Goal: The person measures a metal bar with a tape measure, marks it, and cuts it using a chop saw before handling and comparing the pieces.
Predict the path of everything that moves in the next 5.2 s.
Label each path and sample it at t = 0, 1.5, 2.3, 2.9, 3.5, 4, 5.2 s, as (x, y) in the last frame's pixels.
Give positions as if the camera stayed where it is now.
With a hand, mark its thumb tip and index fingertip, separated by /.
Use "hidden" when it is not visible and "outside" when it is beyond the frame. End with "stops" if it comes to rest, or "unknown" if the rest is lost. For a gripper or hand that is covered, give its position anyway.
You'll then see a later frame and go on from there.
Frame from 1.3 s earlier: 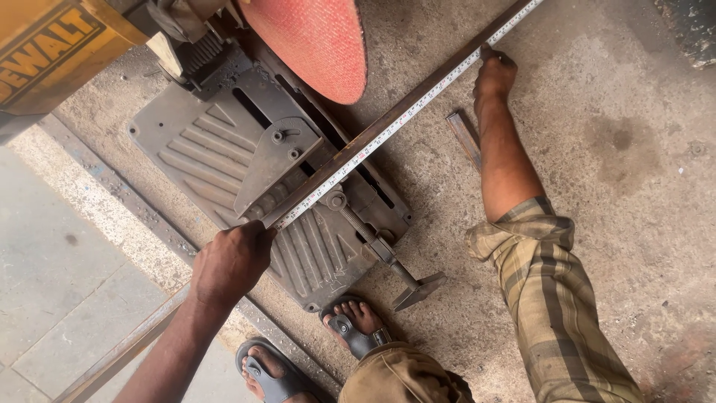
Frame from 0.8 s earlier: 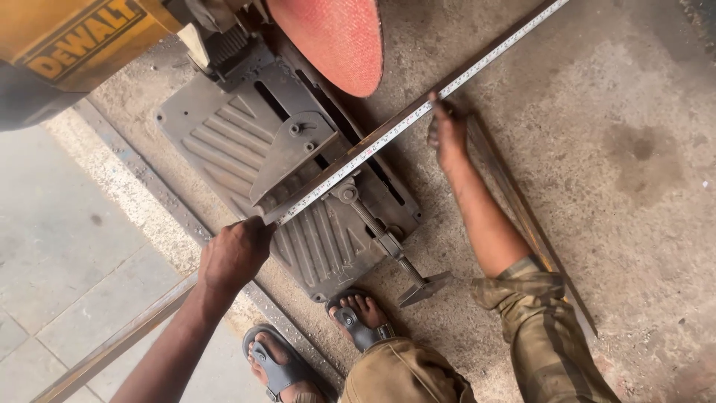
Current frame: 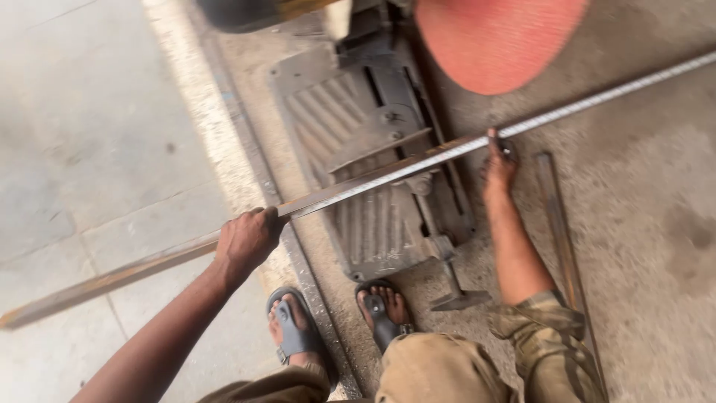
tape measure: (414, 168) (269, 228) (271, 228) (365, 185) (419, 159) (427, 151) (407, 142)
long rusty angle iron bar: (341, 188) (401, 169) stops
left hand: (284, 217)/(269, 226) (24, 333)/(25, 341) (25, 335)/(21, 346) (109, 283)/(103, 262) (238, 231)/(227, 231) (238, 226)/(227, 227) (213, 226)/(202, 238)
right hand: (491, 130)/(494, 145) (521, 146)/(535, 155) (516, 142)/(524, 151) (503, 124)/(501, 139) (495, 122)/(494, 138) (502, 130)/(497, 138) (474, 142)/(478, 140)

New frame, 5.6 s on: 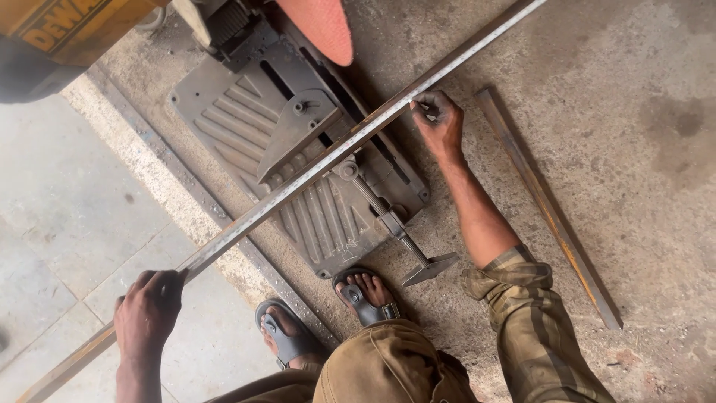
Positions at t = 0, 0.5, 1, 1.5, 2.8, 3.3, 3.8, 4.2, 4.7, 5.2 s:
tape measure: (352, 141) (366, 134) (370, 139) (372, 139) (356, 133) stops
left hand: (181, 276)/(177, 280) (193, 268)/(189, 269) (207, 261)/(203, 264) (213, 260)/(208, 266) (206, 250)/(199, 261) (207, 249)/(200, 258) stops
right hand: (414, 103)/(417, 99) (457, 63)/(454, 61) (479, 54)/(477, 56) (477, 58)/(474, 61) (411, 106)/(412, 103) (412, 104)/(415, 101) (413, 104)/(415, 102) (417, 117)/(420, 114) (413, 103)/(416, 100) (414, 103)/(416, 99)

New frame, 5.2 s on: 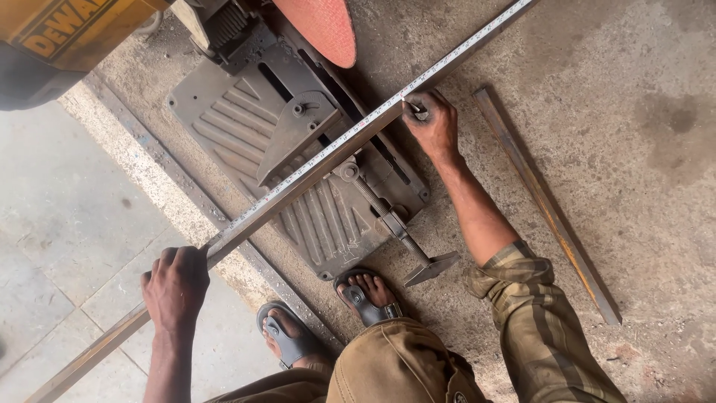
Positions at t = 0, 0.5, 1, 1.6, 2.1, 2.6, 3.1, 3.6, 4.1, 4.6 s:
tape measure: (352, 132) (351, 128) (358, 140) (279, 236) (291, 277) stops
long rusty angle iron bar: (302, 184) (302, 184) (302, 184) (302, 184) (302, 184) (335, 181) (319, 171) (316, 176) (317, 164) (295, 170)
white chalk piece: (414, 107) (411, 113) hidden hidden hidden (282, 265) stops
left hand: (203, 251)/(195, 259) (199, 251)/(193, 259) (203, 262)/(202, 264) (246, 275)/(229, 251) (297, 262)/(280, 244) (243, 263)/(218, 272) (207, 281)/(186, 295) (206, 283)/(185, 301) (204, 270)/(185, 284) (204, 267)/(187, 278)
right hand: (406, 104)/(409, 101) (409, 113)/(410, 109) (461, 50)/(451, 57) (339, 148)/(343, 153) (329, 253)/(335, 244) (493, 57)/(483, 62) (421, 87)/(432, 76) (413, 85)/(425, 73) (390, 123)/(402, 110) unknown

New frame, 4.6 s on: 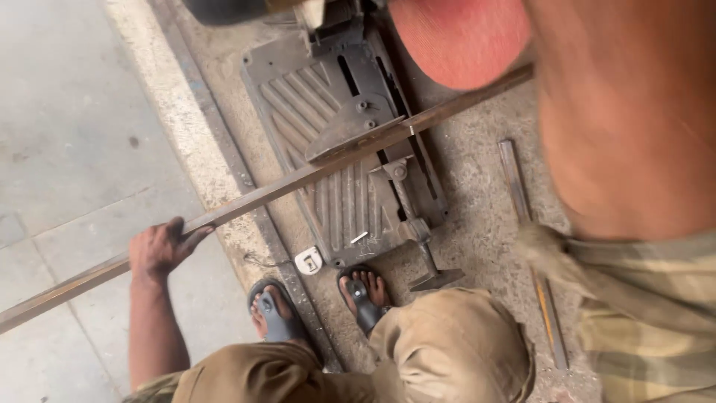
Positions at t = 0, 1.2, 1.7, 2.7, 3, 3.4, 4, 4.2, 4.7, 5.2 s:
long rusty angle iron bar: (324, 168) (292, 175) (290, 192) (279, 197) stops
yellow DeWalt chop saw: hidden (402, 126) (419, 76) (421, 83) (422, 86) (422, 89) (422, 85) (421, 83) (425, 85) (427, 87)
left hand: (215, 235)/(186, 243) (219, 225)/(189, 239) (230, 226)/(202, 237) stops

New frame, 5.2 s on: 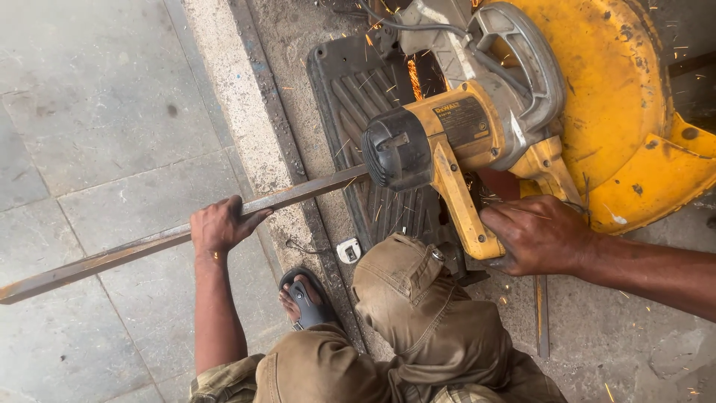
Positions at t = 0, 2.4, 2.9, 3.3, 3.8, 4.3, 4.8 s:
long rusty angle iron bar: (307, 190) hidden hidden hidden (255, 224) (252, 182) (294, 182)
rusty angle iron piece: hidden (625, 84) (653, 221) (567, 229) stops
yellow DeWalt chop saw: (492, 118) (408, 82) stops
right hand: (496, 256)/(491, 223) (520, 85)/(516, 92) (547, 274)/(563, 258) (557, 246)/(563, 233) (419, 242)/(421, 220) (405, 246)/(404, 214) (314, 202)/(314, 189)

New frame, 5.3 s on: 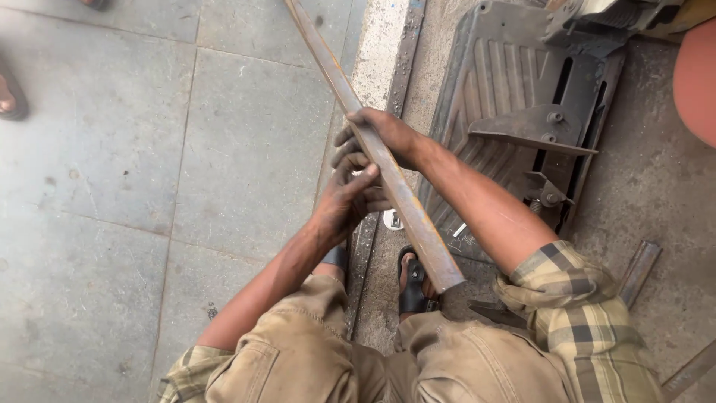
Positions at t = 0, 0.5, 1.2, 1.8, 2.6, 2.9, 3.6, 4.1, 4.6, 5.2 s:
long rusty angle iron bar: (364, 132) (327, 145) (292, 140) (321, 136) (377, 111) (367, 110) (393, 102) stops
rusty angle iron piece: (691, 372) (691, 372) (691, 372) (691, 372) (691, 372) (714, 364) outside outside hidden hidden
left hand: (372, 169)/(373, 164) (308, 141)/(324, 128) (278, 139)/(300, 126) (304, 138)/(311, 128) (347, 151)/(338, 142) (338, 148)/(326, 141) (341, 135)/(338, 121) (653, 297)/(622, 274) outside outside
right hand: (351, 118)/(338, 144) (321, 75)/(297, 84) (327, 87)/(276, 114) (331, 119)/(307, 149) (608, 329)/(615, 326) (573, 393)/outside (563, 392)/(585, 392) (715, 303)/(700, 293) outside outside

